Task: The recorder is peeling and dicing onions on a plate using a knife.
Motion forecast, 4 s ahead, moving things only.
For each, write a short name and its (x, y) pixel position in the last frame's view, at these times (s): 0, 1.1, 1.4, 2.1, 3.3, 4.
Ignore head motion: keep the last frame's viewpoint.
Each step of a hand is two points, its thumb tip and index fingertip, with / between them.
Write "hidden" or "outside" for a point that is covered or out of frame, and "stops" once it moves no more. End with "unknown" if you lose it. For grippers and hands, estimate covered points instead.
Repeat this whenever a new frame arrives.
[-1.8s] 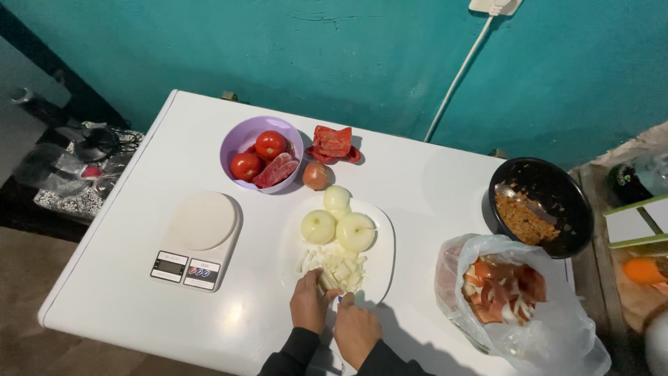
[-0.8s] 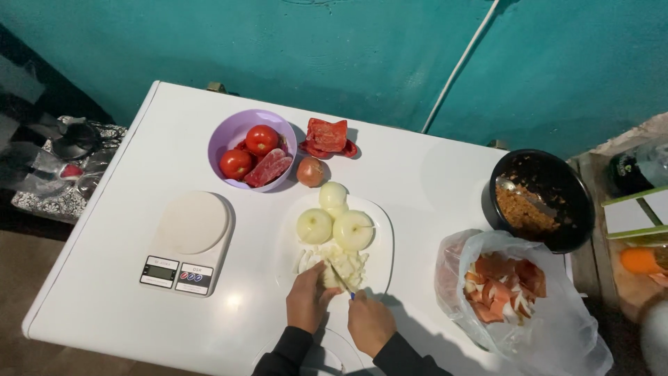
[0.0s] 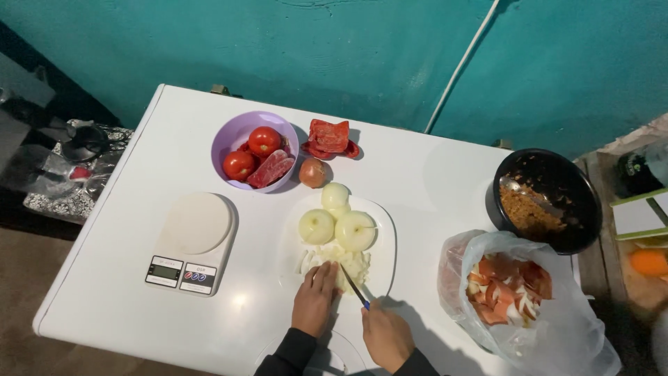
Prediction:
blue-handled knife: (358, 292) (345, 284) (346, 289) (353, 293) (342, 285) (352, 297)
right hand: (363, 311)/(373, 316) (347, 299)/(356, 303) (348, 302)/(357, 306) (357, 310)/(368, 311) (343, 298)/(354, 299) (354, 314)/(367, 316)

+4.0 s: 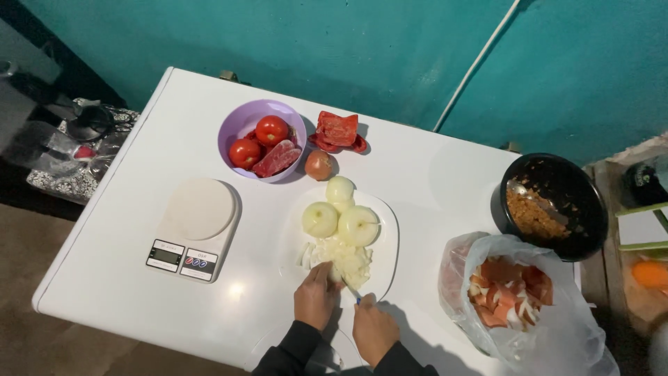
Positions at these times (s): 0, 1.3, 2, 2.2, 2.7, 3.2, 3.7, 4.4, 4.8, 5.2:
blue-handled knife: (353, 290) (344, 280) (343, 282) (348, 284) (352, 287) (352, 291) (355, 293) (364, 291) (361, 280) (354, 280)
left hand: (340, 283)/(328, 261) (344, 282)/(328, 265) (346, 284)/(329, 267) (342, 282)/(328, 266) (346, 283)/(329, 267) (346, 284)/(330, 267) (344, 284)/(329, 266) (338, 287)/(335, 266) (314, 261)/(300, 244) (310, 268)/(314, 256)
right hand: (355, 307)/(367, 310) (346, 295)/(357, 297) (348, 298)/(356, 296) (353, 304)/(362, 306) (355, 307)/(365, 310) (356, 310)/(367, 311) (367, 316)/(371, 316) (369, 310)/(381, 308) (360, 296)/(374, 297) (358, 301)/(362, 275)

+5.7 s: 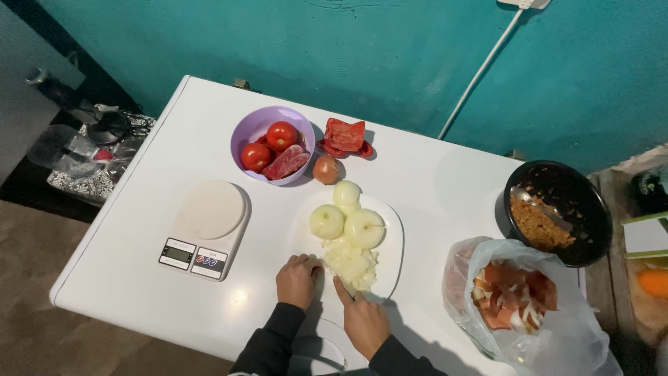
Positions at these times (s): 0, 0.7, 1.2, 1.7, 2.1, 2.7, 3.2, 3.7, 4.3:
blue-handled knife: (347, 285) (342, 286) (336, 279) (337, 282) (329, 282) (359, 272) (366, 276) (366, 292) (376, 290)
pile of diced onion: (352, 263) (352, 265) (352, 265) (352, 265) (352, 265) (362, 259) stops
left hand: (317, 269)/(318, 265) (315, 268)/(316, 269) (315, 266)/(312, 258) (313, 265)/(309, 254) (313, 268)/(308, 262) (332, 259)/(331, 253) (319, 266)/(318, 243) (341, 309)/(366, 282) (332, 287)/(340, 259)
right hand: (353, 313)/(339, 275) (354, 314)/(341, 280) (353, 312)/(338, 276) (354, 314)/(340, 281) (347, 309)/(332, 280) (379, 298)/(361, 271) (379, 296)/(369, 275) (375, 299)/(367, 291) (387, 310)/(384, 286)

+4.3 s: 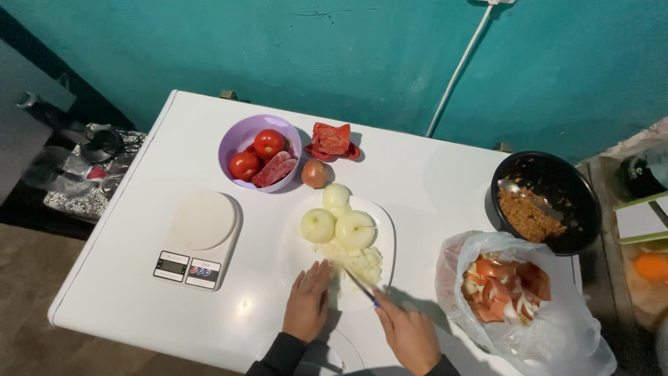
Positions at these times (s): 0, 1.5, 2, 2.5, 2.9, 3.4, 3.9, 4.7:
blue-handled knife: (366, 292) (364, 283) (348, 295) (324, 280) (333, 258) (351, 282) (359, 291) (360, 305)
peeled onion: (317, 226) (317, 226) (322, 229) (298, 220) (298, 254) (310, 263) (315, 214) (316, 215)
left hand: (324, 292)/(331, 263) (319, 280)/(325, 259) (319, 241)/(326, 212) (309, 241)/(289, 207) (309, 271)/(286, 238) (310, 286)/(306, 244) (308, 241)/(309, 204) (310, 248)/(308, 237)
right hand: (378, 311)/(374, 288) (377, 307)/(370, 282) (360, 317)/(354, 293) (346, 307)/(331, 279) (346, 288)/(337, 259) (359, 304)/(355, 278) (366, 311)/(367, 290) (366, 324)/(368, 313)

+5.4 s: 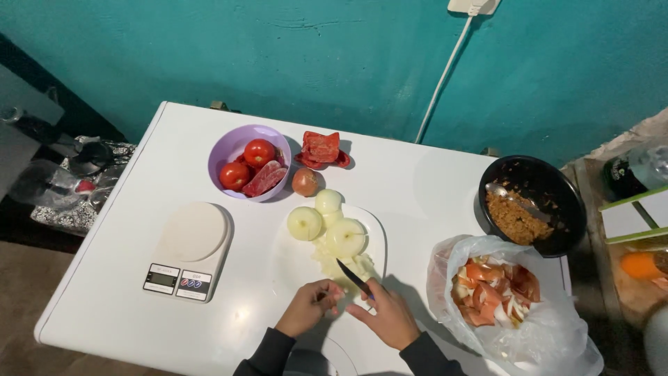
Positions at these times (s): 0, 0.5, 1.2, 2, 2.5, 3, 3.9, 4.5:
blue-handled knife: (361, 285) (353, 293) (348, 291) (347, 290) (350, 290) (358, 273) (369, 284) (351, 284)
left hand: (335, 293)/(337, 292) (340, 298)/(341, 301) (340, 297)/(336, 305) (339, 297)/(334, 279) (340, 292)/(340, 279) (332, 283)/(334, 276) (305, 272)/(336, 266) (308, 245)/(297, 210)
right hand: (349, 306)/(361, 288) (347, 304)/(370, 306) (344, 298)/(365, 307) (342, 298)/(365, 305) (342, 296)/(370, 306) (350, 285)/(370, 283) (361, 286)/(369, 288) (357, 303)/(360, 282)

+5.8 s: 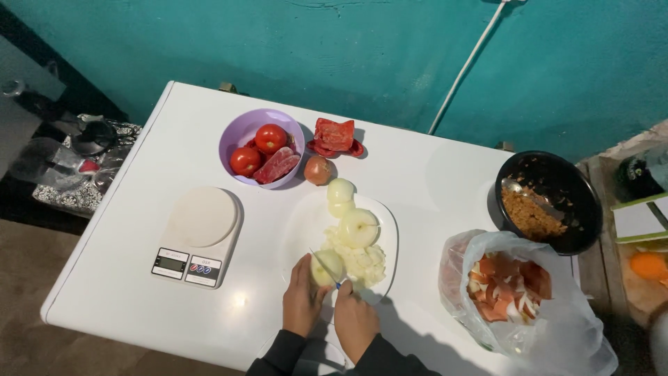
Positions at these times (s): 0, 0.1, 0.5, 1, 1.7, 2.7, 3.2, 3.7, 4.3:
blue-handled knife: (333, 277) (332, 275) (330, 276) (327, 279) (335, 281) (355, 295) (357, 298) (358, 299) (364, 294)
peeled onion: (326, 267) (327, 267) (326, 268) (331, 270) (331, 273) (333, 270) (348, 269) (353, 274) (310, 212)
left hand: (329, 287)/(306, 254) (329, 286)/(306, 253) (328, 286)/(304, 255) (319, 288)/(333, 259) (326, 288)/(332, 256) (338, 287)/(334, 247) (348, 275)/(335, 246) (347, 287)/(349, 259) (313, 213)/(297, 207)
right hand: (343, 300)/(348, 296) (343, 297)/(347, 292) (333, 295)/(342, 293) (329, 296)/(337, 295) (336, 292)/(341, 299) (358, 310)/(368, 315) (359, 310)/(368, 316) (359, 311)/(368, 318) (369, 311)/(376, 304)

